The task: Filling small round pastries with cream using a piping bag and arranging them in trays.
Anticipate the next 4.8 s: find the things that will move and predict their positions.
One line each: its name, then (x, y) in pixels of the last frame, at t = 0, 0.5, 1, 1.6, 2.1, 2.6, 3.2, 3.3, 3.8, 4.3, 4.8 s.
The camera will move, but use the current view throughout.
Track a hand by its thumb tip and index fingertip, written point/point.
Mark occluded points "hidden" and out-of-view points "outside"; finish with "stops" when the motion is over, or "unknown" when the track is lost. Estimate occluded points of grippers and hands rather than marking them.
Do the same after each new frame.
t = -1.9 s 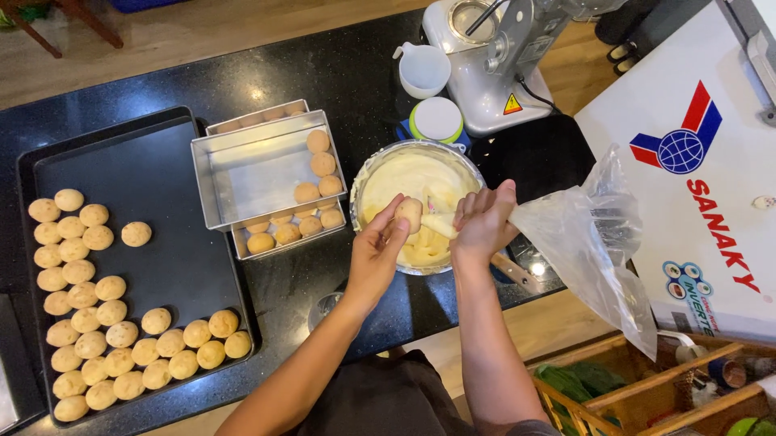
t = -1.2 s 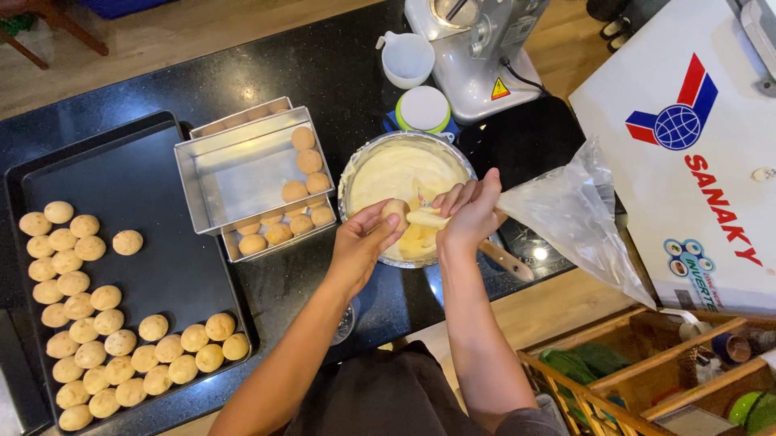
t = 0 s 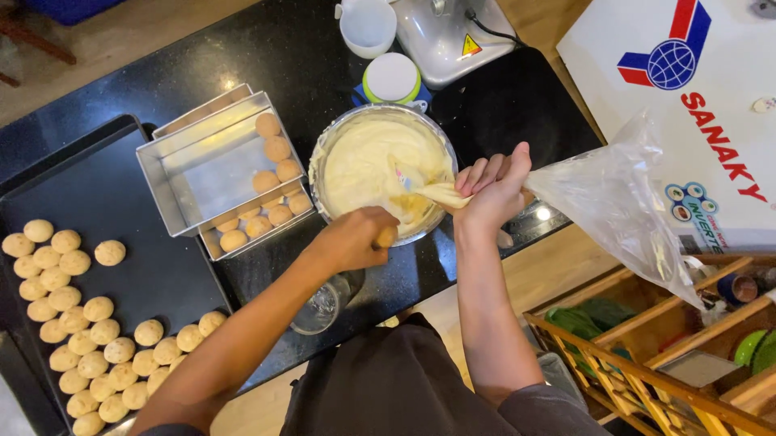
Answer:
clear plastic piping bag: (540, 184) (526, 189) (299, 314) (282, 298) (282, 292) (279, 283) (286, 281) (283, 279) (277, 297) (272, 307) (290, 300)
small round pastry: (384, 235) (246, 165) (214, 175) stops
left hand: (383, 253)/(394, 223) (265, 173)/(244, 154) (207, 231)/(195, 209) (295, 310)/(251, 287) (293, 287)/(265, 242) (261, 308)/(255, 297) (234, 311)/(236, 300) (233, 312)/(233, 302) (224, 307)/(241, 318) (232, 342)/(230, 328) (232, 324)/(249, 326)
right hand: (530, 145)/(501, 189) (514, 152)/(492, 198) (289, 292)/(284, 283) (311, 330)/(311, 281) (259, 274)/(214, 235) (280, 252)/(279, 222) (323, 230)/(337, 230) (322, 227)/(338, 229) (292, 274)/(308, 261) (284, 251)/(309, 257) (329, 243)/(329, 264)

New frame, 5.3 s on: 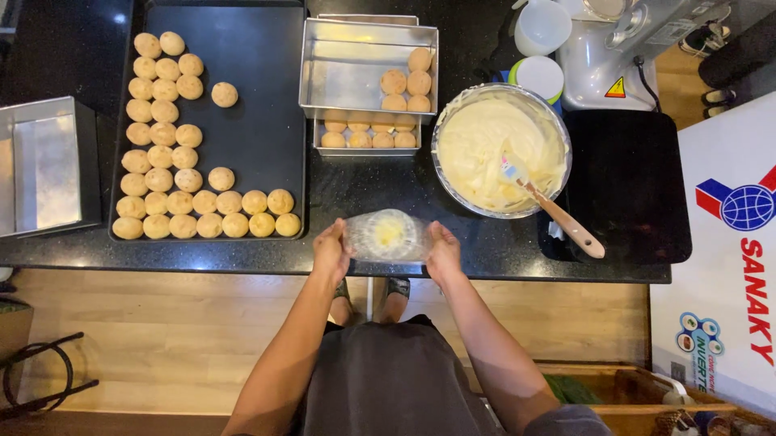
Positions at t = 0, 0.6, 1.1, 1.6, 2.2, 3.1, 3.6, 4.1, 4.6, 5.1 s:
clear plastic piping bag: (387, 235) (395, 244) (411, 245) (446, 250) (456, 247) (400, 143) (467, 182) (426, 221) (408, 213) (443, 241)
spatula with wooden handle: (549, 207) (553, 192) (560, 107) (550, 122) (560, 168) (660, 135) hidden hidden hidden (569, 175)
left hand: (340, 221)/(347, 227) (393, 272)/(369, 242) (418, 272)/(405, 235) (457, 267)/(454, 230) (464, 282)/(447, 202) (408, 192)/(403, 133) (473, 227)/(464, 162) (455, 275)/(446, 201) (413, 255)/(398, 200) (445, 269)/(445, 209)
right hand: (437, 222)/(430, 223) (615, 204)/(600, 222) (616, 143)/(630, 149) (571, 169)/(606, 187) (556, 196)/(591, 204) (672, 178)/(669, 200) (661, 136)/(731, 108) (506, 274)/(528, 275) (689, 191)/(746, 179) (567, 185)/(602, 186)

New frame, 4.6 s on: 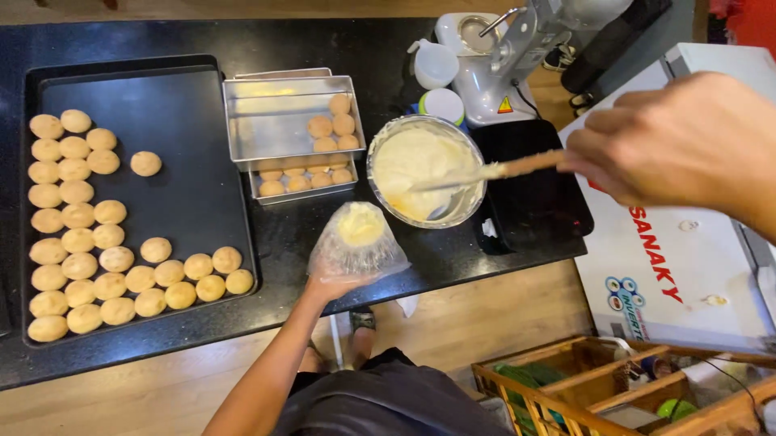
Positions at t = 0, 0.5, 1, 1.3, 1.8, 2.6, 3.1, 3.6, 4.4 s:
clear plastic piping bag: (359, 240) (396, 257) (370, 247) (321, 194) (402, 190) (337, 213) (346, 251) (325, 222) (371, 160)
spatula with wooden handle: (500, 170) (482, 190) (459, 208) (475, 168) (516, 137) (438, 188) (477, 154) (451, 213) (522, 140)
left hand: (372, 277)/(347, 229) (404, 281)/(392, 228) (388, 267)/(372, 218) (347, 231)/(327, 174) (429, 211)/(415, 163) (362, 257)/(343, 208) (363, 272)/(343, 219) (334, 256)/(313, 207) (398, 188)/(389, 137)
right hand: (561, 168)/(592, 152) (485, 188)/(512, 184) (481, 216)/(488, 236) (515, 186)/(521, 203) (559, 122)/(578, 117) (494, 191)/(511, 171) (495, 156)/(519, 157) (455, 213)/(476, 230) (589, 154)/(601, 172)

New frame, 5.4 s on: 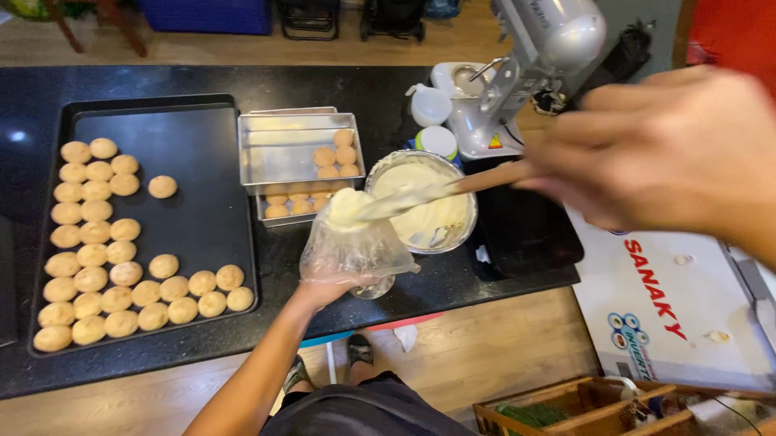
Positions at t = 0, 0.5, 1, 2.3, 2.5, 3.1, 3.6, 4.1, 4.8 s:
clear plastic piping bag: (352, 237) (354, 239) (328, 269) (334, 278) (328, 268) (348, 257) (379, 214) (435, 189) (442, 184)
spatula with wooden handle: (461, 185) (434, 218) (475, 199) (452, 252) stops
left hand: (376, 279)/(348, 220) (382, 272)/(357, 214) (355, 300)/(334, 248) (287, 291)/(299, 289) (276, 272)/(288, 271) (320, 284)/(293, 238) (345, 222)/(338, 212) (499, 192)/(493, 140) (427, 186)/(422, 157)
right hand: (541, 176)/(544, 155) (506, 227)/(518, 212) (507, 205)/(529, 210) (374, 261)/(363, 264) (378, 244)/(360, 235) (415, 272)/(408, 244) (321, 291)/(357, 239) (429, 142)/(398, 133) (456, 160)/(432, 150)

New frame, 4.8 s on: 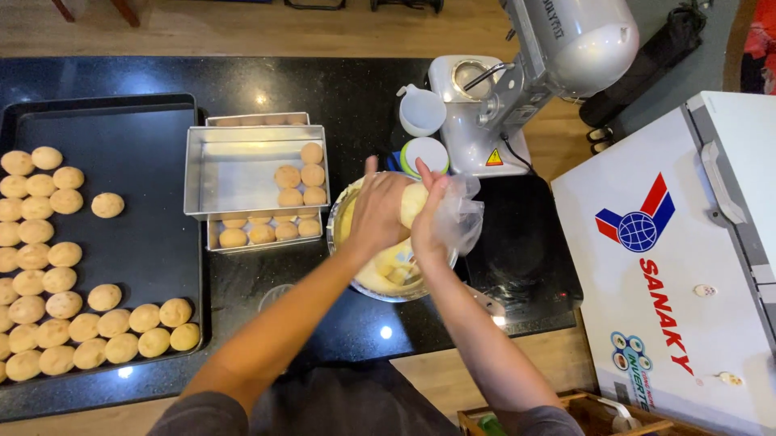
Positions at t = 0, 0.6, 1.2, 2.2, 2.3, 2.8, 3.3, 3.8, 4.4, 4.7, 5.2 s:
clear plastic piping bag: (430, 208) (468, 235) (458, 236) (460, 247) (460, 244) (453, 242) stops
small round pastry: (64, 254) (64, 254) (64, 254) (159, 217) (258, 212) (367, 218) (365, 221) (366, 224) (363, 228) stops
left hand: (413, 208)/(406, 176) (448, 251)/(449, 223) (195, 233)/(186, 214) (162, 220)/(156, 217) (256, 216)/(252, 205) (354, 220)/(361, 202) (368, 236)/(363, 208) (367, 237)/(363, 210) (368, 240)/(362, 218) stops
right hand: (447, 182)/(421, 164) (501, 224)/(478, 201) (504, 230)/(487, 224) (502, 243)/(499, 257) (500, 240)/(499, 255) (501, 228)/(492, 252) (504, 218)/(494, 242) (501, 219)/(494, 241) (492, 215)/(488, 237) stops

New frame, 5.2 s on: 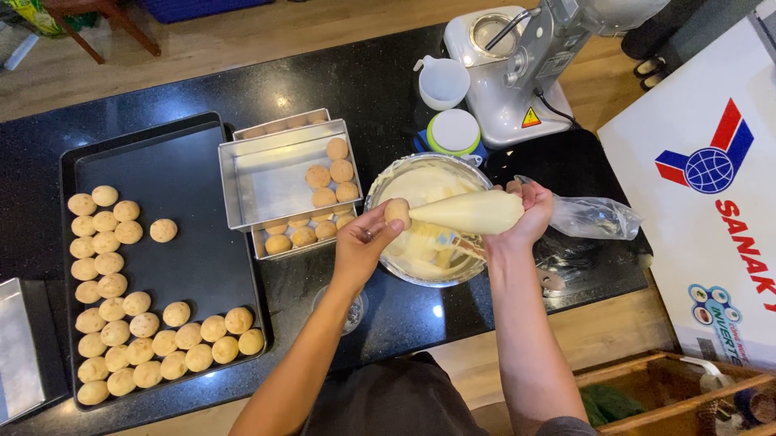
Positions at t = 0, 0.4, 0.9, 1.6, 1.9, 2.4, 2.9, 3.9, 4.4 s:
clear plastic piping bag: (489, 212) (499, 211) (527, 227) (553, 240) (557, 239) (550, 238) (523, 231) (552, 272) (552, 266)
small round pastry: (396, 213) (412, 212) (424, 216) (431, 272) (380, 208) (313, 146) (313, 153) stops
left hand: (399, 225)/(394, 202) (398, 209)/(408, 200) (432, 226)/(420, 195) (419, 289)/(446, 251) (382, 226)/(388, 195) (318, 146)/(302, 115) (362, 181)/(358, 142) (380, 277)/(374, 231) (349, 232)/(348, 211)
right hand: (533, 182)/(529, 207) (549, 192)/(542, 210) (588, 209)/(572, 228) (621, 225)/(599, 245) (627, 227)/(604, 247) (616, 224)/(595, 246) (590, 220)/(567, 241) (633, 271)/(604, 290) (630, 260)/(601, 281)

